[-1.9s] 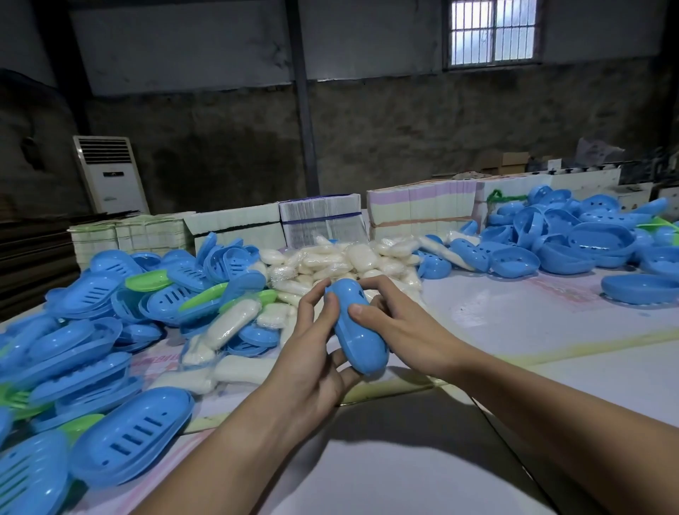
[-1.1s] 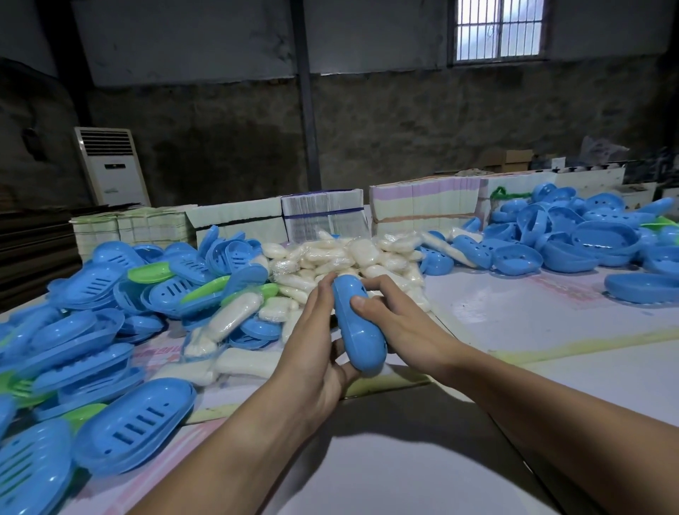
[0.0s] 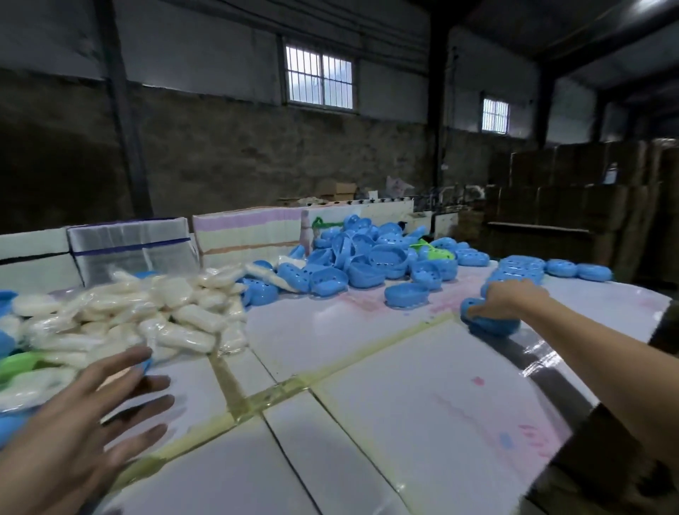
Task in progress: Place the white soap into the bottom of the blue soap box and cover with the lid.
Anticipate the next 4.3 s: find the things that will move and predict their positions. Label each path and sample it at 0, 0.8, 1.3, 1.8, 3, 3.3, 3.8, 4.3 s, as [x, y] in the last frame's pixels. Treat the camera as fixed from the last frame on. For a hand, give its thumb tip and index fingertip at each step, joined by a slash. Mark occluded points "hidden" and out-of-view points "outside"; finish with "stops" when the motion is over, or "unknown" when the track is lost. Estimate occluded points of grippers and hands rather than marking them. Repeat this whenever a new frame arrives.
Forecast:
closed blue soap box: [490, 319] [512, 296] stops
blue slotted soap box bottom: hidden hidden hidden hidden outside [64, 347] [122, 372] [47, 373]
right hand: [462, 307]/[488, 299] [431, 293]/[432, 282] [172, 334]/[167, 326] [145, 389]/[130, 384] [150, 389]/[134, 384] [164, 377]/[146, 375] [211, 354]/[220, 337] [214, 341]/[233, 332]

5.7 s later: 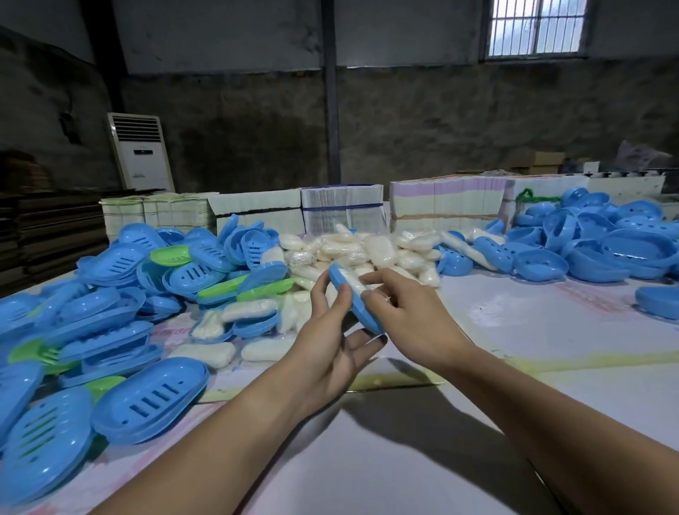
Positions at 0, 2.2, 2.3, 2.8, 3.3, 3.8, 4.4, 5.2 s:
blue slotted soap box bottom: [355, 303] [342, 309] [346, 308] [325, 315] [323, 309] [345, 304] [355, 314] [351, 320]
wrapped white soap bar: [355, 286] [349, 302] [353, 301] [327, 308] [329, 302] [343, 304] [361, 306] [359, 312]
blue perforated soap box lid: [659, 302] hidden [573, 279] [356, 288] [366, 302] [371, 301] [385, 301] [384, 302]
left hand: [351, 285]/[347, 264] [318, 274]/[342, 283] [324, 273]/[348, 279] [305, 277]/[345, 279] [309, 278]/[344, 277] [348, 282]/[344, 262] [352, 282]/[356, 264] [347, 286]/[358, 289]
right hand: [366, 288]/[357, 278] [588, 299]/[576, 287] [556, 284]/[539, 269] [359, 290]/[358, 271] [357, 294]/[368, 263] [361, 288]/[364, 267] [373, 278]/[369, 275] [377, 273]/[365, 304]

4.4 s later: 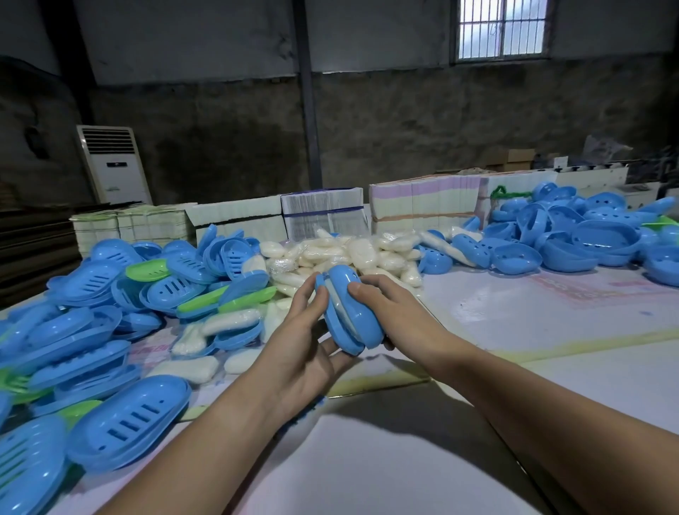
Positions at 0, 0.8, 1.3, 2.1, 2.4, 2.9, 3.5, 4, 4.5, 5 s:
blue slotted soap box bottom: [337, 319] [334, 325] [338, 325] [338, 325] [332, 318] [331, 317] [340, 333] [336, 327] stops
wrapped white soap bar: [341, 311] [341, 317] [342, 322] hidden hidden hidden [347, 333] [344, 324] [341, 318] hidden
blue perforated soap box lid: [356, 306] [363, 308] [355, 317] [350, 323] [344, 316] [346, 314] [362, 330] [363, 322] [361, 322] [349, 327]
left hand: [332, 287]/[336, 269] [327, 292]/[340, 293] [334, 294]/[344, 287] [329, 284]/[347, 289] [319, 270]/[338, 272] [332, 276]/[338, 265] [340, 295]/[351, 277] [346, 348]/[352, 277] [351, 346]/[353, 280] [339, 288]/[351, 280]
right hand: [353, 282]/[350, 279] [356, 276]/[347, 308] [347, 284]/[333, 285] [346, 287]/[335, 285] [350, 290]/[340, 273] [336, 285]/[329, 300] [346, 293]/[346, 338] [347, 287]/[349, 331] [347, 284]/[343, 336] [342, 287]/[331, 328]

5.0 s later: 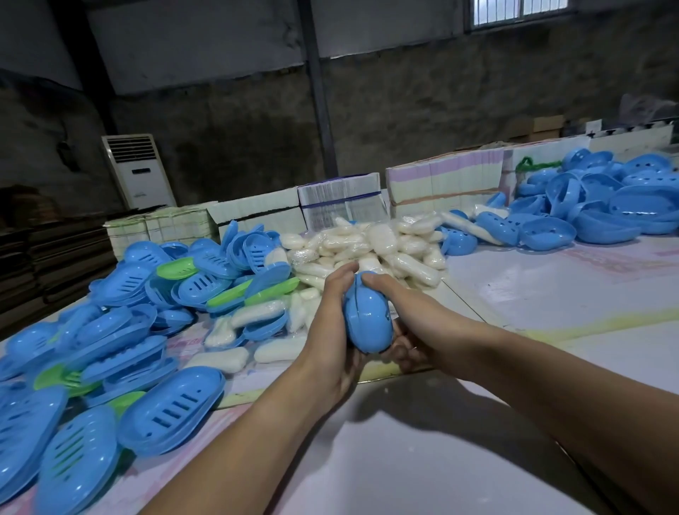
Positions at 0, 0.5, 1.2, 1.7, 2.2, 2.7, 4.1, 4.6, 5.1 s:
left hand: [360, 273]/[372, 266] [352, 265]/[363, 246] [353, 277]/[368, 251] [357, 270]/[369, 260] [345, 261]/[378, 263] [350, 268]/[358, 251] [351, 269]/[358, 243] [344, 264]/[354, 241] [345, 271]/[361, 259]
right hand: [363, 273]/[355, 314] [365, 273]/[360, 302] [360, 279]/[361, 291] [363, 269]/[358, 288] [362, 273]/[361, 295] [362, 280]/[362, 285] [365, 287]/[355, 275] [364, 282]/[351, 269] [364, 280]/[360, 297]

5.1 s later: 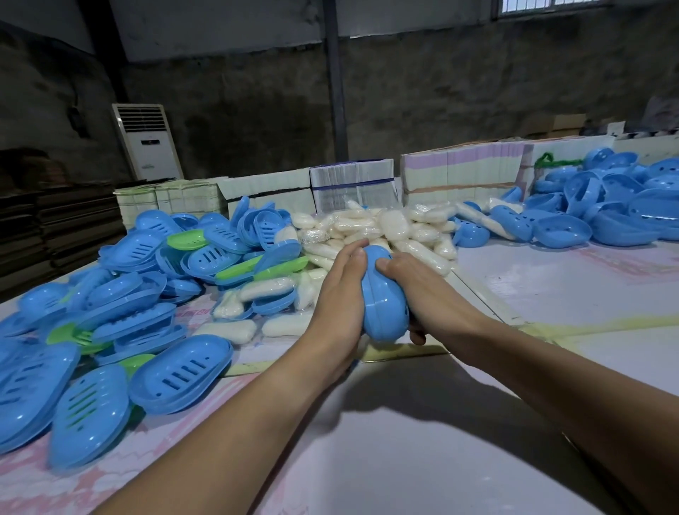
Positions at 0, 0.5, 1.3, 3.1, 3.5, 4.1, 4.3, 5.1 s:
blue slotted soap box bottom: [372, 296] [363, 286] [366, 283] hidden hidden outside outside hidden
blue perforated soap box lid: [387, 294] [380, 283] [376, 279] hidden hidden outside outside hidden
blue slotted soap box bottom: [275, 303] [275, 303] [275, 303] hidden hidden hidden hidden [292, 284]
left hand: [360, 251]/[377, 240] [366, 266]/[364, 229] [359, 261]/[360, 225] unknown
right hand: [380, 260]/[374, 277] [378, 253]/[362, 277] [374, 273]/[362, 272] unknown

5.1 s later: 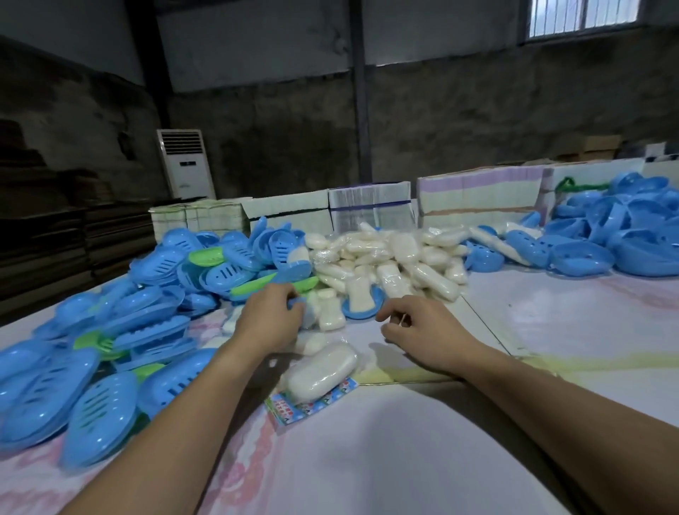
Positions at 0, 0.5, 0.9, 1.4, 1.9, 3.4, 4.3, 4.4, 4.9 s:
blue slotted soap box bottom: [293, 304] [338, 288] [362, 319] [317, 286] [350, 312] [359, 301] [369, 299] [369, 299] [351, 299]
wrapped white soap bar: [433, 280] [433, 280] [433, 280] [433, 280] [383, 281] [364, 302] [371, 297] [371, 296] [357, 296]
blue perforated soap box lid: [580, 258] [580, 258] [580, 258] [580, 258] [580, 258] [580, 258] [580, 258] [584, 255] [416, 277]
left hand: [299, 301]/[297, 308] [328, 271]/[329, 296] [340, 321]/[343, 292] [308, 279]/[324, 279] [333, 284]/[345, 288] [354, 296]/[384, 291] [380, 311]/[391, 290] [381, 312]/[396, 293] [336, 276]/[372, 284]
right hand: [385, 325]/[375, 321] [394, 318]/[384, 307] [385, 306]/[377, 290] [392, 318]/[394, 306] [372, 283]/[375, 272] [350, 303]/[341, 284] [547, 281]/[559, 272] [549, 282]/[558, 272] [429, 253]/[418, 243]

